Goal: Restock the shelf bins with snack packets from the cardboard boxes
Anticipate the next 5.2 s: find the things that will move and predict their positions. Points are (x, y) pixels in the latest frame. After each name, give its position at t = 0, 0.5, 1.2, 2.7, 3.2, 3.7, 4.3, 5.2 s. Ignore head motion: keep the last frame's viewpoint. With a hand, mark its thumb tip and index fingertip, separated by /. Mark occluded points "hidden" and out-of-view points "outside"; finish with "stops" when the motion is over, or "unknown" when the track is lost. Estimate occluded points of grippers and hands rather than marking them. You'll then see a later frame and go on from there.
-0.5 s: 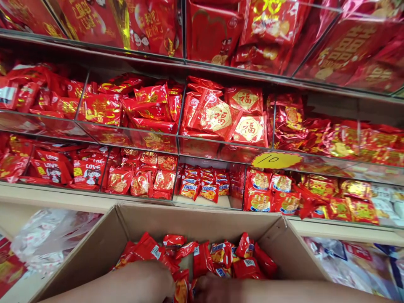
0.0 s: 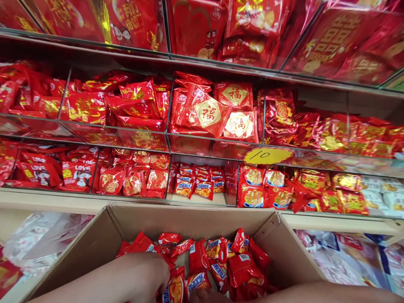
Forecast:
red snack packet with blue label: hidden hidden (199, 223) hidden (217, 190) hidden hidden hidden
left hand: outside (166, 294)/(173, 277) (196, 228)/(200, 216) (189, 225)/(194, 219) (189, 234)/(195, 232) (189, 241)/(195, 238) (187, 251)/(195, 248) (186, 258)/(193, 252)

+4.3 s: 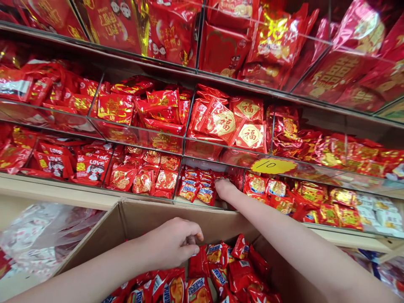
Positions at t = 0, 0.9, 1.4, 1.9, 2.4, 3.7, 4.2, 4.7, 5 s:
red snack packet with blue label: hidden hidden hidden hidden hidden (209, 217) (208, 228) (193, 187) (187, 192)
left hand: (197, 247)/(203, 246) (196, 254)/(201, 250) (193, 255)/(196, 253) (179, 273)/(181, 263) (176, 275)/(181, 259) (203, 206)/(197, 207) (201, 247)/(199, 202) (193, 246)/(195, 203) (191, 250)/(194, 202)
right hand: (215, 189)/(217, 184) (199, 192)/(197, 188) (187, 188)/(186, 189) (194, 227)/(199, 229) outside (217, 216)/(216, 210) (217, 249)/(206, 216) (198, 192)/(197, 181) (192, 196)/(192, 188)

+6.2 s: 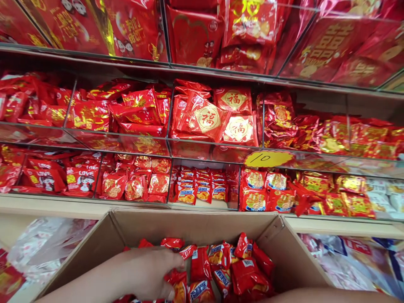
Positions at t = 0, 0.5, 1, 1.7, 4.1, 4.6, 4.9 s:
red snack packet with blue label: hidden (192, 252) (204, 224) (216, 190) (207, 197) stops
red snack packet with blue label: hidden hidden hidden hidden hidden (196, 239) (197, 224)
left hand: outside/(183, 274) (193, 266)/(203, 232) (200, 238)/(197, 215) (186, 207)/(184, 192) (188, 253)/(194, 250) (196, 228)/(200, 223) (193, 214)/(190, 205)

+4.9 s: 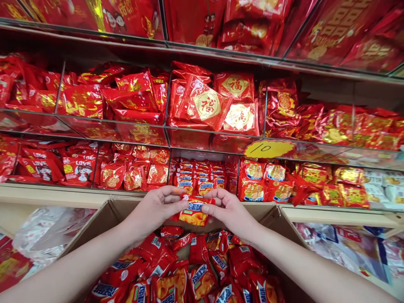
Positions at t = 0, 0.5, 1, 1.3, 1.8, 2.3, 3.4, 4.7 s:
red snack packet with blue label: (194, 211) (196, 208) (197, 206) (197, 202) (190, 202) (195, 221) (220, 188) hidden
left hand: (191, 202)/(188, 193) (186, 197)/(182, 199) (186, 199)/(185, 192) (186, 196)/(182, 192) (175, 188)/(174, 194) (183, 204)/(184, 207) (185, 208)/(191, 205) (188, 236)/(194, 240)
right hand: (202, 207)/(204, 200) (209, 199)/(211, 194) (209, 198)/(215, 197) (212, 193)/(217, 198) (201, 214)/(204, 201) (195, 243)/(190, 211) (210, 186)/(213, 182) (193, 190)/(187, 185)

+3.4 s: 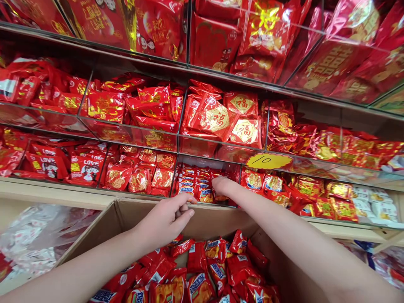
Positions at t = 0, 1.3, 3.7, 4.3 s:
red snack packet with blue label: hidden hidden (190, 278) (197, 211)
left hand: (193, 211)/(197, 208) (194, 238)/(199, 244) (190, 288)/(193, 265) (194, 201)/(193, 205)
right hand: (212, 193)/(214, 189) (195, 196)/(189, 190) outside/(191, 293) (206, 224)/(199, 212)

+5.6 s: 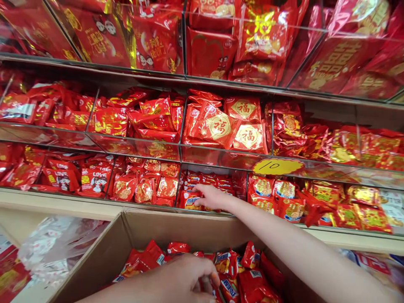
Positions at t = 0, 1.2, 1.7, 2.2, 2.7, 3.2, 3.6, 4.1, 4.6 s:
red snack packet with blue label: hidden hidden hidden hidden hidden (208, 240) (210, 225) (217, 214) (211, 203)
right hand: (197, 203)/(194, 191) (214, 253)/(211, 251) unknown

